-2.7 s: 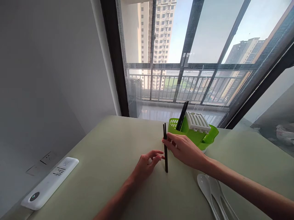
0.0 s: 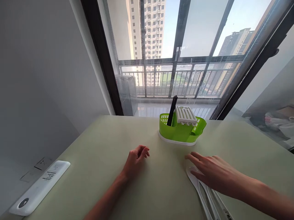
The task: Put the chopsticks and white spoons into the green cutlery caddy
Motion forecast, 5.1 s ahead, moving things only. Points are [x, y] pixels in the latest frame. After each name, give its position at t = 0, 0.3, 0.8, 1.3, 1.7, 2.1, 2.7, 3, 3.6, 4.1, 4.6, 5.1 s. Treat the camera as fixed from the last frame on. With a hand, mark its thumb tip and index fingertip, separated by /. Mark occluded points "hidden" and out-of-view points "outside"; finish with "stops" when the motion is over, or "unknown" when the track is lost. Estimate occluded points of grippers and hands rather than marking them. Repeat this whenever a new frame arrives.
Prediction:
white spoon: [198, 188] [197, 192] [176, 179] [174, 112] [171, 121] [170, 124] stops
white spoon: [217, 197] [217, 197] [217, 197] [217, 197] [217, 197] [217, 197] [217, 197] [217, 197] [216, 159] [180, 107] [163, 116] [162, 121]
right hand: [193, 168]/[186, 163] [190, 174]/[184, 174] [168, 154]/[171, 159] [180, 103]/[177, 102] [177, 121]/[171, 119] [175, 125]/[171, 123] [197, 160]/[190, 154] [201, 159]/[196, 156] [212, 144]/[205, 144] [190, 98]/[189, 94] [164, 113]/[166, 116] [167, 122]/[166, 121]

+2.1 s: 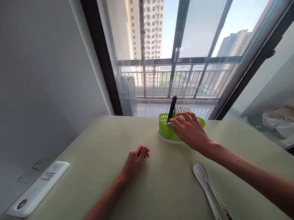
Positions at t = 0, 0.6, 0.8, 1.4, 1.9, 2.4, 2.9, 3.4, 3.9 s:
white spoon: [211, 185] [211, 185] [211, 185] [215, 158] [180, 106] [164, 116] [162, 121] [164, 122] [164, 122]
white spoon: [204, 185] [204, 185] [204, 185] [204, 185] [204, 185] [204, 185] [204, 185] [204, 185] [192, 195]
right hand: [174, 125]/[170, 123] [197, 159]/[189, 153] [200, 159]/[195, 156] [210, 143]/[204, 144] [189, 98]/[188, 94] [164, 113]/[165, 116] [167, 122]/[165, 121] [195, 173]/[184, 157] [189, 170]/[190, 174]

